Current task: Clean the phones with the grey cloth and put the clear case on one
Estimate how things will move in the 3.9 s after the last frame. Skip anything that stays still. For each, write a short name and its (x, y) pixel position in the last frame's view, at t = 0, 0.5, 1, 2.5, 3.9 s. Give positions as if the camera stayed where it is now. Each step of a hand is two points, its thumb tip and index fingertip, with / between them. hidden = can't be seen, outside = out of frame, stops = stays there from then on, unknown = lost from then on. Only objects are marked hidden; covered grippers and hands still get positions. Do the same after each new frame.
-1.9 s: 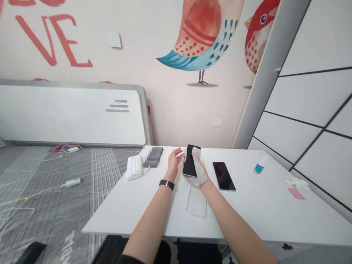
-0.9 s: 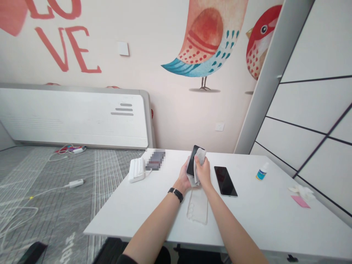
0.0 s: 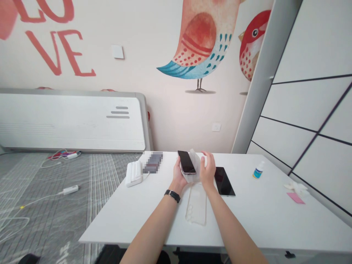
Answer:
black smartphone with pinkish edge: (186, 162) (192, 160) (196, 160) (199, 154) (195, 151)
grey cloth: (194, 166) (184, 161) (184, 161) (196, 152) (191, 160)
left hand: (183, 154)/(190, 155) (182, 154)/(189, 153) (178, 152)/(184, 151) (205, 157)/(203, 148) (197, 157)/(197, 153)
right hand: (198, 157)/(201, 152) (190, 160)/(192, 155) (197, 157)/(197, 154) (204, 153)/(195, 150) (198, 154)/(195, 150)

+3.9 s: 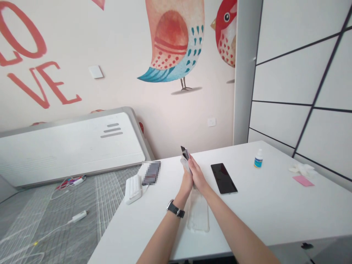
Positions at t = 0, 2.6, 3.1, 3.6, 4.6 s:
black smartphone with pinkish edge: (186, 155) (193, 178) (198, 167) (194, 168) (199, 170)
grey cloth: (185, 165) (192, 164) (197, 173) (196, 177) (178, 215)
left hand: (190, 160)/(191, 156) (198, 162)/(197, 149) (199, 169)/(198, 156) (200, 178)/(199, 163) (156, 204)/(178, 190)
right hand: (189, 158)/(186, 154) (191, 157)/(184, 157) (194, 156)/(185, 156) (186, 162)/(183, 158) (197, 159)/(198, 157)

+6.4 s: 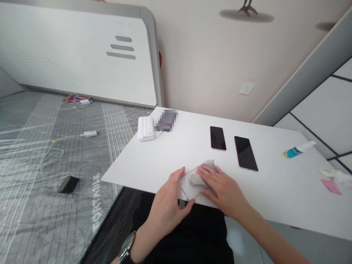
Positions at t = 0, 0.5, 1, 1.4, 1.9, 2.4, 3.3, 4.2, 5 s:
grey cloth: (197, 181) (200, 185) (210, 175) (199, 186) (199, 185) (199, 187) (210, 165) (230, 170) (217, 182)
clear phone case: (193, 183) (201, 180) (197, 182) (199, 178) (200, 178) (202, 181) (196, 179) (190, 194) (204, 204)
left hand: (190, 200)/(185, 171) (194, 201)/(186, 172) (194, 198)/(190, 170) (194, 199)/(190, 170) (192, 197)/(190, 171) (193, 196)/(190, 171) (192, 193)/(190, 171) (181, 171)/(182, 170) (206, 201)/(205, 192)
right hand: (194, 201)/(191, 178) (191, 212)/(190, 181) (191, 206)/(194, 175) (191, 223)/(190, 181) (192, 217)/(188, 180) (199, 212)/(193, 185) (200, 190)/(194, 176) (250, 165)/(239, 163) (220, 175)/(218, 185)

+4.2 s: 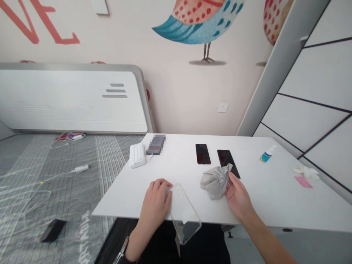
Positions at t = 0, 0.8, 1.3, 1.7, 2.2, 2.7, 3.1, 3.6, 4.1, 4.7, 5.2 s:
black smartphone with pinkish edge: (203, 154) (203, 154) (203, 154) (203, 154) (201, 154) (195, 173) (179, 192) (184, 198) (178, 191) (179, 191) (182, 198)
grey cloth: (216, 181) (204, 195) (205, 210) (235, 174) (244, 177) stops
clear phone case: (183, 213) (196, 221) (190, 226) (176, 196) (176, 192) (177, 189) (175, 188) (181, 192) (178, 193) (179, 193) (181, 199)
left hand: (171, 190)/(173, 189) (194, 215)/(195, 207) (189, 221)/(193, 215) (170, 193)/(172, 183) (182, 207)/(165, 180) (185, 205)/(165, 180) (171, 203)/(170, 183) (174, 207)/(173, 186) (179, 208)/(167, 190) (179, 211)/(170, 189) (169, 232)/(171, 229)
right hand: (229, 173)/(222, 174) (204, 187)/(205, 197) (201, 198)/(199, 205) (239, 166)/(233, 159) (196, 161)/(202, 147) (198, 180)/(194, 163) (177, 205)/(175, 194) (183, 222)/(178, 196) (169, 212)/(177, 188) (172, 212)/(177, 189) (190, 228)/(187, 199)

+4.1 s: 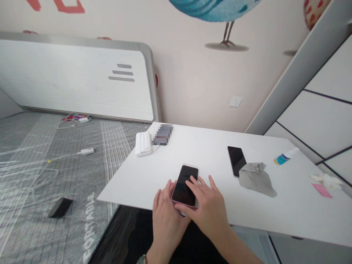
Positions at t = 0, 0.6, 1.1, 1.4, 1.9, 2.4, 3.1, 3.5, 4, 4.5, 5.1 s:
black smartphone with pinkish edge: (185, 186) (186, 186) (189, 194) (187, 197) (193, 212) (194, 215) (194, 216) (195, 189) (193, 167) (194, 169) (183, 176)
clear phone case: (185, 188) (186, 189) (189, 195) (187, 198) (193, 213) (194, 216) (194, 217) (195, 190) (193, 169) (194, 171) (183, 176)
left hand: (185, 203)/(175, 184) (185, 206)/(177, 183) (175, 227)/(176, 224) (179, 222)/(185, 231) (185, 237)/(187, 253) (186, 240)/(188, 260) (183, 241)/(180, 261) (187, 206)/(175, 220) (187, 182)/(177, 186) (187, 184)/(176, 189) (188, 185)/(176, 190)
right hand: (175, 206)/(185, 183) (178, 207)/(184, 183) (197, 225)/(196, 196) (210, 235)/(204, 230) (201, 246)/(194, 250) (201, 241)/(197, 259) (201, 244)/outside (200, 211)/(205, 223) (200, 187)/(199, 187) (202, 188)/(200, 190) (230, 171)/(234, 159)

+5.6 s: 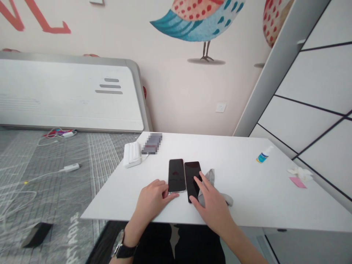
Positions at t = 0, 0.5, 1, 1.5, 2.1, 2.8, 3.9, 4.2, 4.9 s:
smartphone with white back: (194, 181) (195, 183) (189, 188) (191, 190) (191, 189) (190, 188) (190, 190) (190, 190) (193, 194)
grey cloth: (212, 187) (213, 191) (209, 171) (193, 181) (190, 192) (194, 169) (190, 182) (188, 183) (209, 168)
left hand: (176, 194)/(163, 199) (193, 205)/(192, 179) (184, 214)/(192, 201) (189, 227)/(194, 214) (187, 228)/(194, 214) (186, 225)/(193, 213) (186, 223)/(193, 213) (186, 222)/(193, 214) (192, 220)/(192, 209)
right hand: (194, 195)/(195, 177) (216, 190)/(210, 188) (211, 168)/(206, 167) (194, 198)/(182, 186) (198, 211)/(184, 190) (197, 200)/(185, 183) (196, 206)/(183, 184) (198, 210)/(184, 187) (206, 168)/(200, 168)

